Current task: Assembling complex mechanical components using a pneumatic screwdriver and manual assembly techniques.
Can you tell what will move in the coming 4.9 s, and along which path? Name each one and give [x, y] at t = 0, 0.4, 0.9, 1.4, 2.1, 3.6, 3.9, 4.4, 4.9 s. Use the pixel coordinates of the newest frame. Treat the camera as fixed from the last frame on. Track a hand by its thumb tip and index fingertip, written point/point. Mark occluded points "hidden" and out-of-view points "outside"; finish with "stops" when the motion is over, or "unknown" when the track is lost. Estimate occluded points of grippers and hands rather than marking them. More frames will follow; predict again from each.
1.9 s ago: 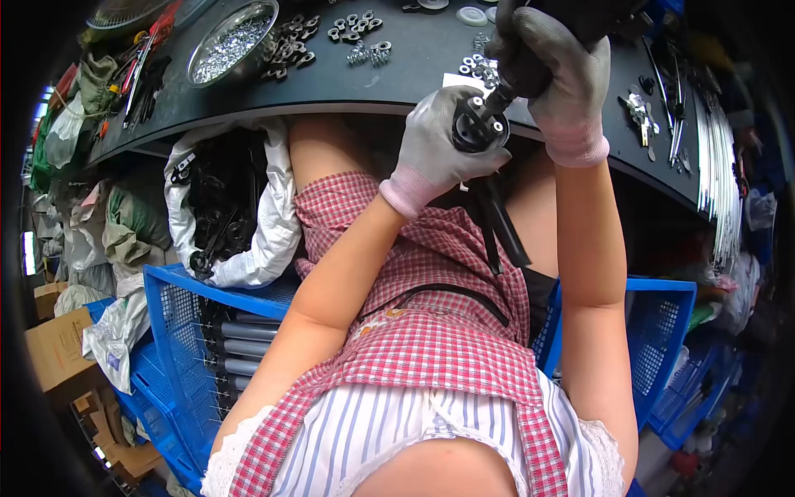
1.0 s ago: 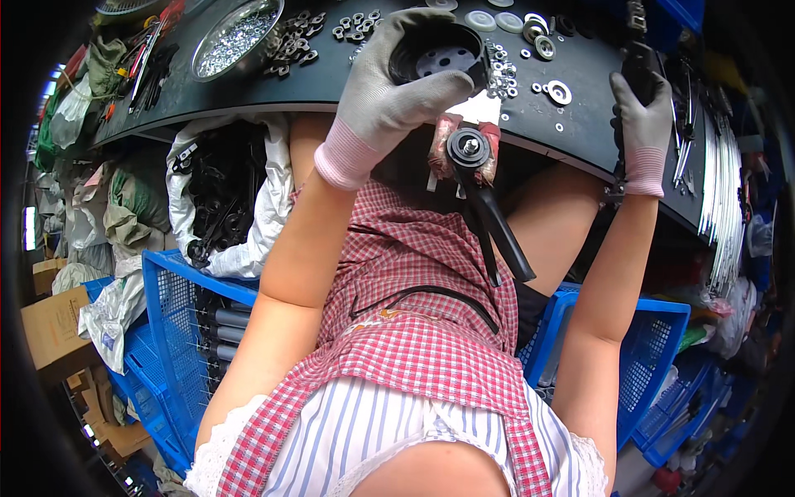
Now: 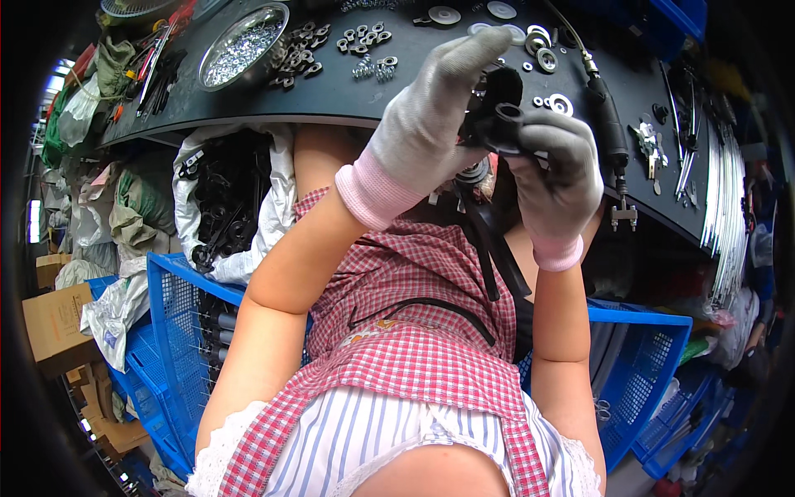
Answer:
black round cup housing: [492, 99] [470, 149] [459, 161] [450, 176] [453, 182] [486, 163] [485, 161] [482, 166] [472, 167]
black threaded flange insert: [504, 127] [541, 161] [574, 149] [675, 164] hidden hidden hidden hidden hidden
black threaded flange insert: hidden hidden hidden hidden [639, 70] [488, 155] [484, 151] [480, 163] [469, 165]
left hand: [492, 136]/[508, 39] [496, 190]/[465, 104] [478, 195]/[454, 129] [462, 206]/[445, 140] [474, 217]/[452, 146] [503, 190]/[480, 125] [508, 190]/[482, 124] [501, 195]/[480, 127] [489, 201]/[466, 128]
right hand: [500, 147]/[520, 127] [529, 182]/[561, 168] [568, 161]/[598, 154] [672, 176]/[677, 165] [637, 71]/[630, 57] [509, 190]/[489, 169] [510, 183]/[491, 165] [516, 184]/[499, 178] [518, 193]/[482, 177]

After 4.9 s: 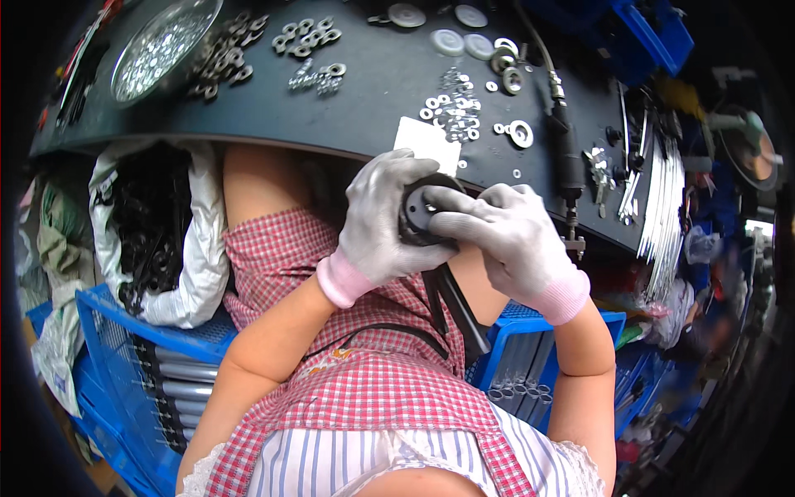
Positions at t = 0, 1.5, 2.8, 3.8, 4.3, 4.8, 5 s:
black pneumatic screwdriver: [568, 159] [633, 183] [545, 172] [539, 161] [503, 196] [558, 163] [557, 157]
black round cup housing: [430, 210] [438, 214] [442, 216] [447, 213] [449, 212] [453, 204] [432, 219]
black threaded flange insert: [426, 207] [439, 215] [440, 213] [445, 212] [448, 210] [453, 202] hidden
black lever handle with metal rod: [456, 304] [458, 309] [457, 309] [456, 310] [456, 312] [461, 305] [441, 323]
left hand: [445, 244]/[429, 167] [451, 242]/[434, 172] [453, 239]/[443, 169] [459, 236]/[446, 169] [460, 234]/[441, 169] [464, 231]/[448, 159] [487, 257]/[449, 113]
right hand: [477, 240]/[442, 224] [674, 151]/[642, 113] [616, 184]/[577, 60] [564, 156]/[563, 33] [569, 199]/[543, 72] [524, 142]/[555, 41] [492, 144]/[501, 33]

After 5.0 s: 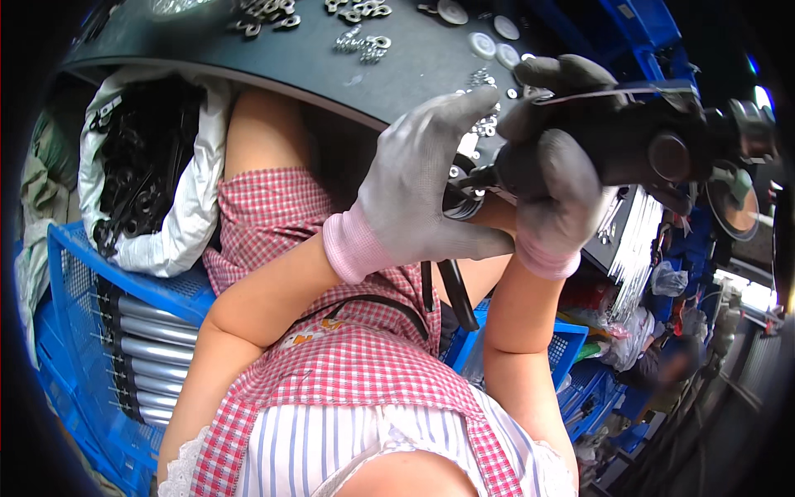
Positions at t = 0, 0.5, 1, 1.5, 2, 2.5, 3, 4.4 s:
black pneumatic screwdriver: [609, 147] [612, 149] [594, 175] [567, 164] [558, 162] [544, 166] [598, 165] [575, 150]
black round cup housing: [460, 189] [462, 189] [463, 190] [464, 191] [463, 189] [462, 187] [455, 178] [425, 192]
black threaded flange insert: hidden hidden hidden [463, 190] [460, 188] [461, 186] [454, 178] [425, 193]
black lever handle with metal rod: [455, 288] [459, 284] [458, 281] [458, 282] [452, 285] [445, 286] [420, 280] [410, 280]
left hand: [499, 235]/[500, 98] [544, 204]/[551, 123] [480, 232]/[492, 140] [473, 221]/[475, 154] [469, 218]/[466, 156] [469, 215]/[465, 156] [471, 217]/[462, 147] [360, 186]/[363, 173]
right hand: [548, 129]/[565, 49] [676, 162]/[649, 133] [631, 186]/[612, 63] [611, 166]/[597, 88] [604, 141]/[593, 81] [611, 151]/[569, 87] [586, 130]/[568, 51] [446, 234]/[447, 218]

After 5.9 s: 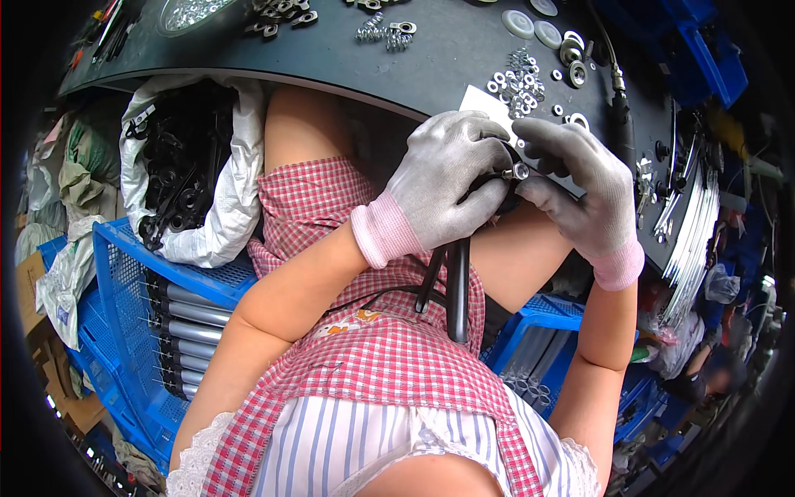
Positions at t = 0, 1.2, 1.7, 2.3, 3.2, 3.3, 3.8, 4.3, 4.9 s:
black round cup housing: [494, 184] [485, 169] [493, 177] [500, 177] [507, 174] [506, 173] [506, 176] [484, 182] [485, 185]
black threaded flange insert: hidden [482, 177] [492, 185] [498, 184] [506, 181] [504, 180] [505, 179] [481, 184] hidden
metal cup washer: [578, 123] [578, 123] [578, 123] [578, 123] [578, 123] [578, 123] [578, 123] [582, 130] [504, 180]
small steel hex nut: [520, 170] [497, 173] [505, 174] hidden hidden hidden hidden hidden hidden
small steel hex nut: hidden hidden hidden [522, 173] [524, 173] [519, 173] [519, 172] [499, 178] hidden
left hand: [489, 185]/[494, 166] [494, 209]/[492, 168] [505, 208]/[497, 164] [508, 207]/[496, 164] [510, 205]/[498, 156] [511, 205]/[498, 156] [509, 208]/[502, 155] [496, 221]/[494, 161] [512, 233]/[502, 129]
right hand: [517, 182]/[523, 155] [502, 115]/[530, 115] [520, 187]/[524, 160] [506, 214]/[522, 152] [619, 214]/[536, 167] [611, 214]/[525, 160] [602, 237]/[526, 155] [576, 132]/[590, 115] [560, 135]/[567, 83]

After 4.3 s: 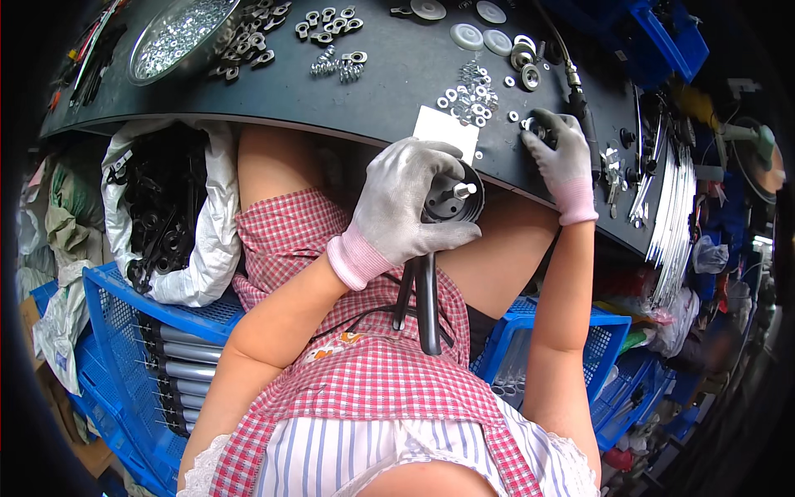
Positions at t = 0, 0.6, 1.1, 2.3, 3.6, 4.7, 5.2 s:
metal cup washer: [543, 130] [465, 192] [467, 203] [466, 190] hidden hidden hidden
white plastic disc: [427, 9] [427, 9] [427, 9] [490, 126] [462, 191] [466, 191] [472, 194]
left hand: [464, 232]/[454, 175] [479, 241]/[458, 143] [478, 235]/[484, 178] [484, 215]/[480, 166] [473, 226]/[466, 164] [484, 239]/[481, 160] [469, 228]/[464, 144]
right hand: [537, 134]/[549, 115] [514, 140]/[515, 89] [466, 43]/[482, 24] [516, 149]/[516, 135] [483, 124]/[486, 115] [485, 212]/[485, 181] [484, 223]/[482, 151]

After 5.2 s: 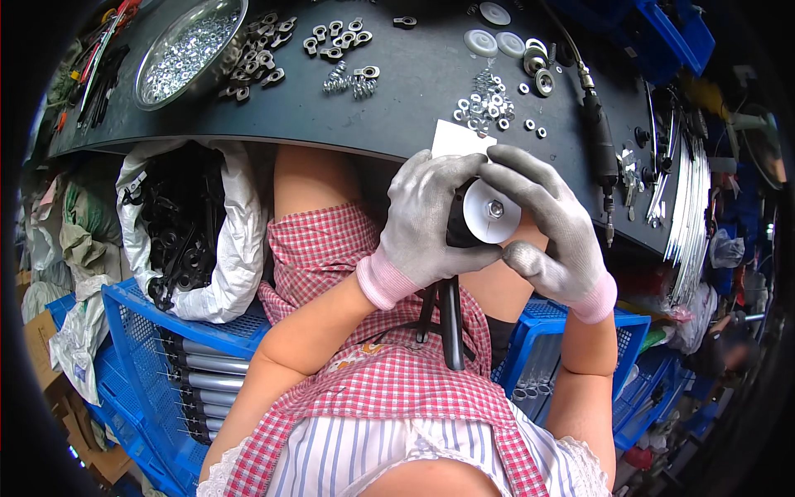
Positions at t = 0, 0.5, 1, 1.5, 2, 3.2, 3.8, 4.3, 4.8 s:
black round cup housing: [472, 217] [469, 216] [468, 215] [469, 217] [468, 211] [472, 200] [459, 198] [490, 303] [666, 385]
black threaded flange insert: hidden hidden hidden hidden [463, 211] [464, 199] [452, 197] hidden hidden
black lever handle with metal rod: [451, 317] [451, 314] [451, 316] [451, 316] [452, 313] [455, 303] [448, 298] [513, 353] [639, 378]
white plastic disc: [492, 211] [492, 207] [492, 208] [494, 208] [492, 204] [496, 188] [483, 184] [507, 318] [682, 394]
small steel lock nut: [496, 209] [495, 206] [499, 205] [498, 205] [495, 201] [500, 186] [485, 183] [510, 320] hidden
left hand: [489, 242]/[482, 161] [488, 243]/[479, 166] [494, 250]/[496, 165] [499, 246]/[493, 170] [483, 242]/[474, 154] [492, 231]/[465, 140] [482, 230]/[446, 131] [484, 319]/[500, 265] [454, 308]/[452, 307]
right hand: [505, 242]/[501, 169] [505, 213]/[500, 183] [503, 219]/[503, 194] [503, 239]/[507, 208] [571, 212]/[518, 160] [477, 232]/[498, 166] [577, 224]/[552, 88] [498, 272]/[474, 257] [625, 377]/[604, 366]

